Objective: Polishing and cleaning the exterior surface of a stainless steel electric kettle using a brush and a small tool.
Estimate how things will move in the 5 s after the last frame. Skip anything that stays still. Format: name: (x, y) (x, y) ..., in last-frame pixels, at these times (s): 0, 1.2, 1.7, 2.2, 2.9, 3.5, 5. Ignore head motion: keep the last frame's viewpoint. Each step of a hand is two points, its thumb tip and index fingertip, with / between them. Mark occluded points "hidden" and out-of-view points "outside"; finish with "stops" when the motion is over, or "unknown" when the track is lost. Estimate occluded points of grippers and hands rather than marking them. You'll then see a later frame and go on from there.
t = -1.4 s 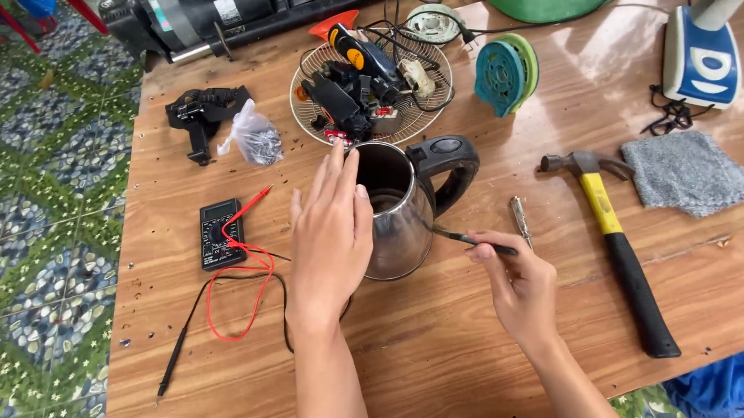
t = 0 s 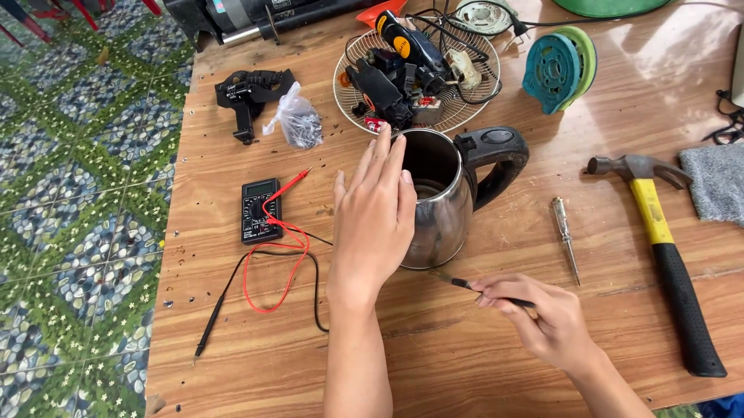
small paintbrush with black handle: (477, 288) (469, 284) (496, 281) (506, 279) (500, 283) (502, 278) (440, 269)
left hand: (404, 175)/(403, 136) (394, 169)/(397, 137) (397, 168)/(400, 138) (396, 169)/(397, 136) (398, 170)/(397, 136) (398, 170)/(398, 137) (353, 163)/(381, 133)
right hand: (517, 295)/(497, 295) (496, 296)/(494, 274) (512, 298)/(513, 274) (518, 302)/(515, 280) (516, 304)/(512, 281) (532, 303)/(519, 283) (466, 280)/(461, 265)

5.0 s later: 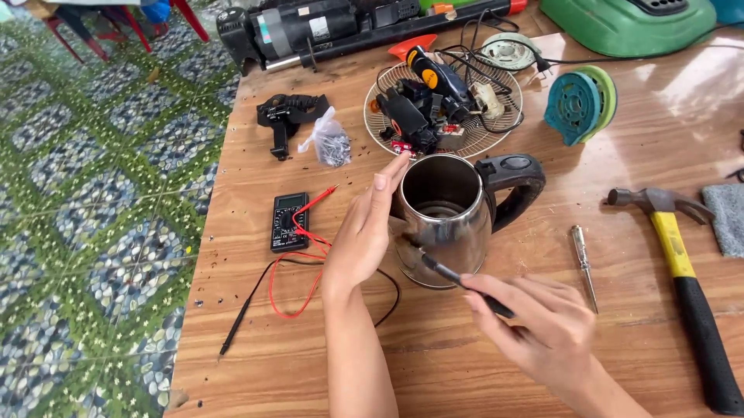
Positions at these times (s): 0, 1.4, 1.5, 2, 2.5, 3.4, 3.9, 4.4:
small paintbrush with black handle: (456, 278) (423, 287) (455, 268) (513, 264) (487, 267) (504, 254) (518, 263) (550, 239)
left hand: (383, 176)/(408, 152) (387, 179)/(406, 155) (390, 181)/(407, 156) (392, 180)/(410, 157) (398, 178)/(410, 157) (402, 177)/(411, 154) (402, 181)/(410, 157) (401, 183)/(411, 157)
right hand: (479, 290)/(475, 276) (426, 306)/(427, 293) (451, 294)/(447, 275) (532, 292)/(525, 278) (516, 293)/(508, 278) (520, 293)/(510, 277) (570, 277)/(556, 267) (606, 274)/(591, 259)

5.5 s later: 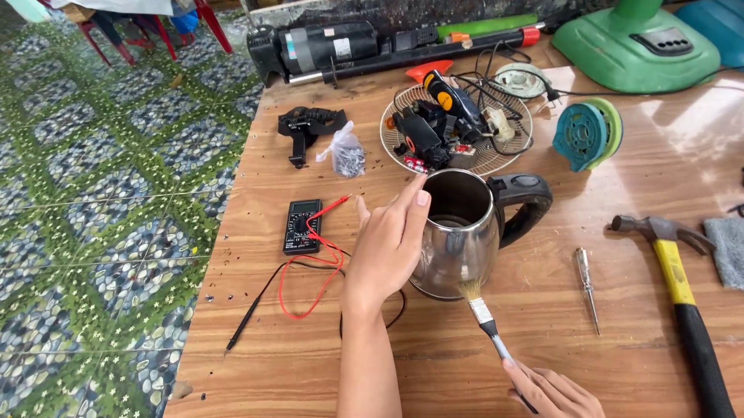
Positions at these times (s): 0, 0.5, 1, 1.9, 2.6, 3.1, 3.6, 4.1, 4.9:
small paintbrush with black handle: (498, 343) (518, 322) (555, 290) (502, 334) (541, 322) (529, 321) (511, 305) (507, 298) (515, 298)
right hand: (517, 377)/(510, 360) (527, 370)/(528, 341) (566, 345)/(566, 324) (527, 379)/(513, 348) (546, 370)/(546, 342) (536, 360)/(534, 334) (521, 340)/(519, 312) (517, 329)/(515, 300) (517, 343)/(516, 313)

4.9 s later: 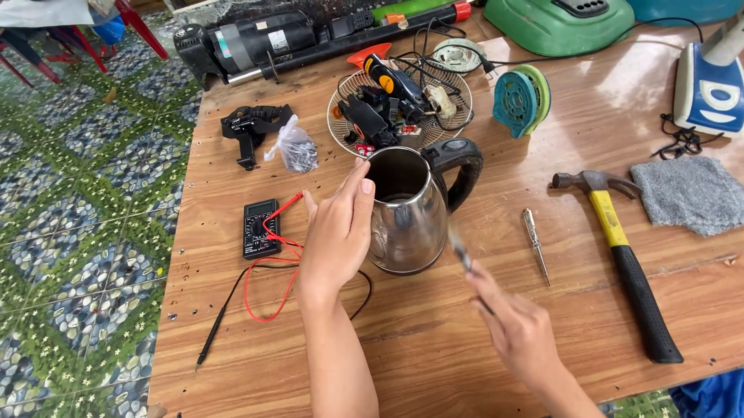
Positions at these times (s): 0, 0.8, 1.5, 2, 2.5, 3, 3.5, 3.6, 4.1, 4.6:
stainless steel electric kettle with black handle: (406, 210) (405, 211) (406, 208) (406, 209) (405, 210) (405, 208) (403, 208) (405, 208) (421, 216) (420, 215)
small paintbrush with black handle: (467, 265) (484, 249) (458, 318) (463, 299) (465, 274) (413, 284) (447, 274) (511, 230) (527, 212) (518, 231)
left hand: (368, 182)/(371, 160) (368, 182)/(371, 160) (366, 182)/(372, 161) (368, 181)/(373, 161) (368, 182)/(373, 161) (367, 182)/(372, 160) (375, 184)/(388, 165) (391, 191)/(405, 178) (422, 201)/(405, 217) (430, 210)/(424, 205)
right hand: (473, 307)/(469, 279) (496, 303)/(493, 281) (485, 348)/(471, 325) (490, 341)/(480, 315) (502, 319)/(481, 303) (451, 319)/(431, 296) (486, 296)/(473, 271) (538, 270)/(524, 250) (539, 226)/(525, 207) (550, 256)/(535, 237)

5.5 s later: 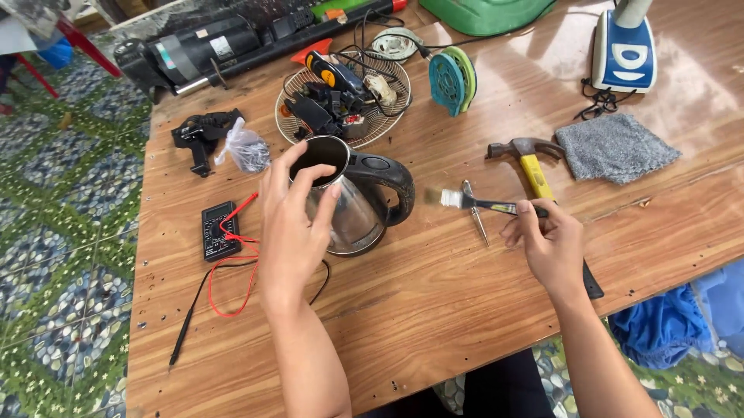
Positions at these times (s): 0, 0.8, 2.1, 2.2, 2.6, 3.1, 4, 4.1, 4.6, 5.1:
stainless steel electric kettle with black handle: (345, 197) (342, 205) (342, 205) (342, 205) (337, 208) (336, 206) (348, 209) (349, 216) (369, 191) (369, 171)
small paintbrush with black handle: (486, 204) (473, 218) (415, 170) (420, 167) (427, 164) (448, 120) (374, 143) (373, 147) (379, 148) (361, 181)
left hand: (335, 189)/(333, 174) outside (518, 295)/(493, 311) (489, 272)/(470, 286) (363, 208)/(365, 223) (433, 203)/(406, 202) (294, 261)/(334, 279) (285, 264)/(325, 280) (294, 209)/(316, 224) (283, 199)/(304, 191)
right hand: (524, 201)/(507, 211) (519, 217)/(507, 226) (421, 174)/(427, 154) (419, 169)/(423, 156) (441, 167)/(436, 157) (490, 93)/(493, 94) (398, 139)/(388, 133) (390, 146)/(380, 142) (402, 150)/(389, 150) (380, 184)/(374, 184)

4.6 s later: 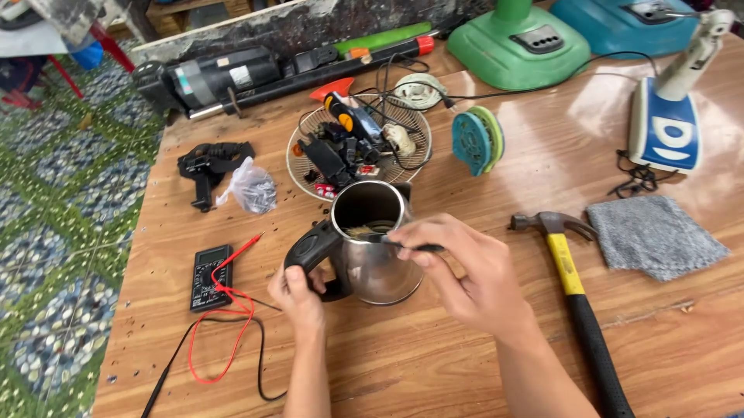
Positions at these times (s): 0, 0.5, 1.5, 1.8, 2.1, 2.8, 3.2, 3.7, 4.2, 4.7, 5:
stainless steel electric kettle with black handle: (375, 243) (378, 228) (366, 224) (370, 225) (370, 225) (369, 225) (368, 224) (367, 223) (364, 224) (368, 225) (370, 226)
small paintbrush with black handle: (394, 240) (368, 266) (334, 284) (340, 285) (342, 274) (365, 273) (365, 272) (374, 266) (409, 246) (421, 285) (401, 340)
left hand: (291, 267)/(314, 281) (277, 267)/(303, 251) (280, 266)/(295, 240) stops
right hand: (421, 249)/(406, 241) (391, 275)/(383, 270) (334, 291)/(328, 281) (347, 295)/(340, 281) (360, 283)/(353, 268) (373, 280)/(365, 266) (365, 288)/(356, 270) (378, 274)/(373, 257) (428, 240)/(426, 227) (437, 291)/(428, 270) (422, 331)/(416, 312)

